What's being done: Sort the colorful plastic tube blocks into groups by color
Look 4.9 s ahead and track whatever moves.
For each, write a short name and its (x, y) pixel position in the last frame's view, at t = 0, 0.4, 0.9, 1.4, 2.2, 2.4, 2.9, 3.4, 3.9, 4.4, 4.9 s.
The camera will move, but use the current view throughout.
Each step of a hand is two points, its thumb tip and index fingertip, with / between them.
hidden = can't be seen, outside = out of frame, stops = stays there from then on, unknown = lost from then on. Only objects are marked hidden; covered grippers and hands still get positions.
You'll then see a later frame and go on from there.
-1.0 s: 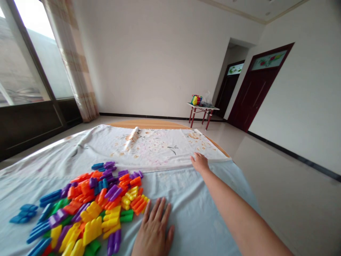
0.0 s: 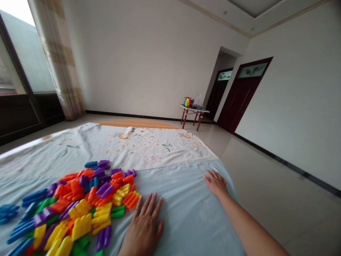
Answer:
pile of colorful tube blocks: (77, 205) (77, 205) (77, 205) (77, 205) (77, 205) (77, 205) (77, 205) (77, 205) (72, 227) (55, 235) (49, 238)
left hand: (160, 221)/(163, 200) (167, 239)/(166, 212) outside/(177, 238) outside outside outside outside (59, 238)/(65, 217) outside/(23, 227) outside outside
right hand: (204, 177)/(208, 172) (204, 192)/(207, 182) (208, 199)/(211, 188) (207, 197)/(210, 186) (210, 196)/(211, 186) (203, 190)/(207, 182) (191, 195)/(193, 186) (146, 198)/(146, 192) (100, 219)/(118, 194) (116, 185)/(123, 177) (121, 191)/(123, 187)

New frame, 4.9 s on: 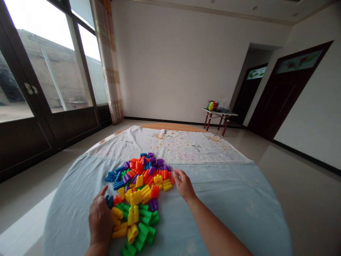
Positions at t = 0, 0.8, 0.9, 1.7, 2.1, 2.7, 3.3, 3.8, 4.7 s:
pile of colorful tube blocks: (137, 192) (139, 195) (139, 195) (139, 195) (139, 195) (139, 195) (139, 193) (146, 192) (166, 192)
left hand: (101, 197)/(107, 187) (182, 216)/(180, 232) (183, 217)/(181, 232) (192, 232)/(189, 247) (192, 234)/(189, 250) (104, 182)/(106, 178) (96, 187)/(92, 183) unknown
right hand: (173, 173)/(171, 172) (186, 192)/(182, 198) (186, 192)/(182, 198) (189, 190)/(185, 195) (188, 190)/(185, 195) (188, 191)/(184, 197) (111, 184)/(111, 175) (124, 185)/(128, 178) (92, 225)/(98, 207)

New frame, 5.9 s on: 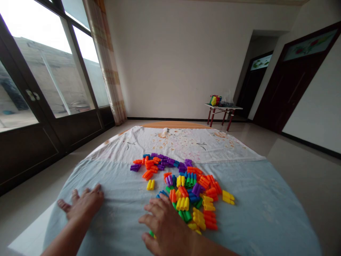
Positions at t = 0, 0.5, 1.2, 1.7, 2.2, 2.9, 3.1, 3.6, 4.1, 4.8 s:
pile of colorful tube blocks: (184, 188) (186, 180) (180, 193) (184, 187) (182, 199) (182, 192) (181, 193) (178, 188) (176, 189) (175, 194)
left hand: (101, 187)/(98, 184) (129, 180)/(128, 175) (129, 180)/(127, 174) (125, 178)/(125, 173) (165, 224)/(162, 195) (177, 183)/(172, 173) (169, 226)/(167, 194) (173, 212)/(173, 196) (148, 186)/(145, 180) (141, 186)/(142, 186)
right hand: (141, 241)/(139, 222) (125, 174)/(128, 165) (152, 180)/(156, 174) (148, 225)/(146, 209) (205, 184)/(204, 176) (192, 183)/(193, 168) (205, 213)/(205, 184) (193, 211)/(189, 184) (205, 177)/(202, 171) (193, 190)/(188, 178)

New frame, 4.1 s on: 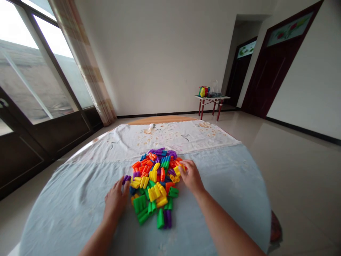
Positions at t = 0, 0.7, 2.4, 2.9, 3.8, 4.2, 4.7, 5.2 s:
green tube block: hidden hidden (143, 183) (168, 167) (165, 167) (192, 171) (195, 160) (191, 153)
blue tube block: hidden hidden (153, 176) (162, 173) stops
left hand: (128, 182)/(126, 177) (120, 183)/(124, 183) (140, 188)/(140, 185) (129, 183)/(132, 179) (118, 183)/(123, 181) (119, 183)/(124, 182) stops
right hand: (181, 167)/(180, 162) (168, 180)/(166, 170) (149, 180)/(151, 174) (165, 170)/(164, 163) (168, 171)/(163, 164) (195, 174)/(190, 166) (198, 164)/(193, 156) (196, 155)/(189, 151)

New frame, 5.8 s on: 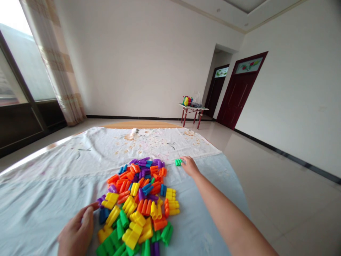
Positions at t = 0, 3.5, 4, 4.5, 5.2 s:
yellow tube block: (170, 193) (197, 159) (198, 160) stops
yellow tube block: (174, 208) (174, 208) (174, 208) (174, 208) (175, 218)
right hand: (183, 164)/(179, 160) (198, 163)/(198, 159) (199, 163)/(198, 158) (178, 181)/(175, 180) (176, 225)/(170, 207)

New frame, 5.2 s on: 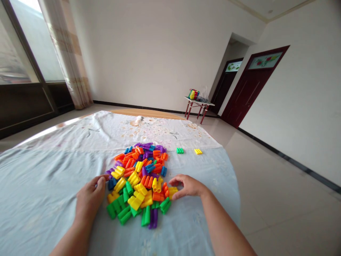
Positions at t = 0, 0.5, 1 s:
yellow tube block: (173, 192) (170, 182) (171, 178)
right hand: (172, 199)/(168, 185) (175, 180)/(170, 172) (172, 184)/(169, 173)

